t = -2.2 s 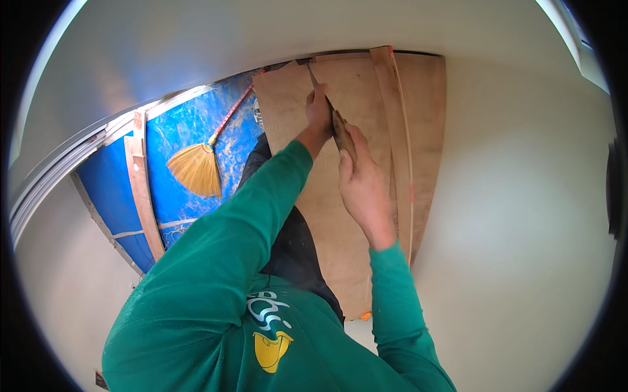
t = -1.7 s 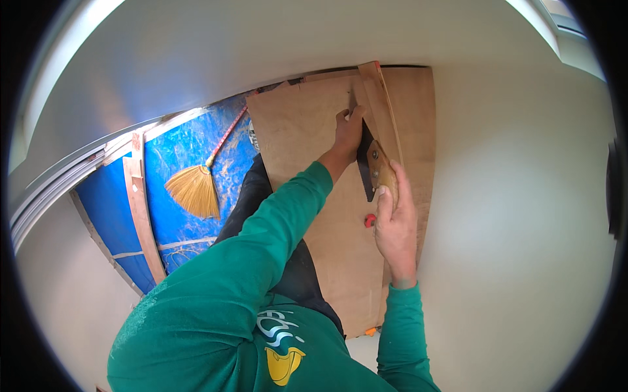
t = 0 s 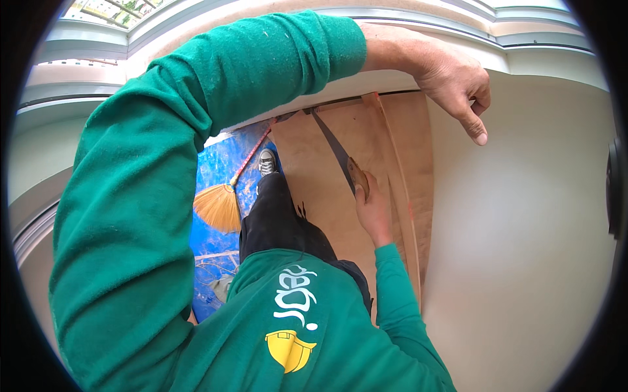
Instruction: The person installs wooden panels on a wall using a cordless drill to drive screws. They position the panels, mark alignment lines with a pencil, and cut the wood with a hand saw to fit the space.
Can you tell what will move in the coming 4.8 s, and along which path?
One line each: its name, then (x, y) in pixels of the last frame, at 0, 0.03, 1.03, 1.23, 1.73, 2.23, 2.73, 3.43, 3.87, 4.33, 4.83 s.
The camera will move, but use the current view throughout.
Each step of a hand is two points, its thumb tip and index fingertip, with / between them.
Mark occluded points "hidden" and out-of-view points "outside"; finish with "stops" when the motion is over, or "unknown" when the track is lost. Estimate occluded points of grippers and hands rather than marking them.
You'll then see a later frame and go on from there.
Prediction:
hand saw with wooden handle: (343, 160) (344, 160) (342, 164) (338, 155) (335, 139) (333, 153) (339, 153) (340, 157) (346, 162) (343, 160) (338, 156)
right hand: (361, 188)/(366, 171) (361, 188)/(367, 171) (359, 194)/(363, 175) (354, 178)/(356, 156) (351, 164)/(351, 143) (350, 175)/(351, 153) (360, 186)/(363, 164) (359, 188)/(363, 166) (366, 193)/(370, 174) (364, 189)/(369, 168) (357, 192)/(361, 171)

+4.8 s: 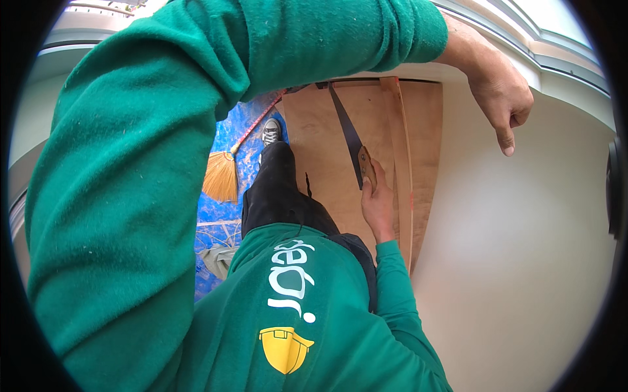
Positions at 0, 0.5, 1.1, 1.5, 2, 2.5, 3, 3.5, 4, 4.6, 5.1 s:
hand saw with wooden handle: (353, 141) (355, 143) (354, 116) (356, 120) (351, 112) (350, 110) (358, 116) (351, 111) (352, 116) (356, 120) (352, 114)
right hand: (367, 181)/(375, 160) (367, 181)/(373, 159) (369, 143)/(372, 123) (369, 141)/(371, 121) (368, 137)/(370, 119) (368, 132)/(370, 113) (370, 132)/(371, 114) (369, 134)/(371, 114) (365, 137)/(369, 118) (367, 141)/(370, 121) (368, 144)/(371, 125)

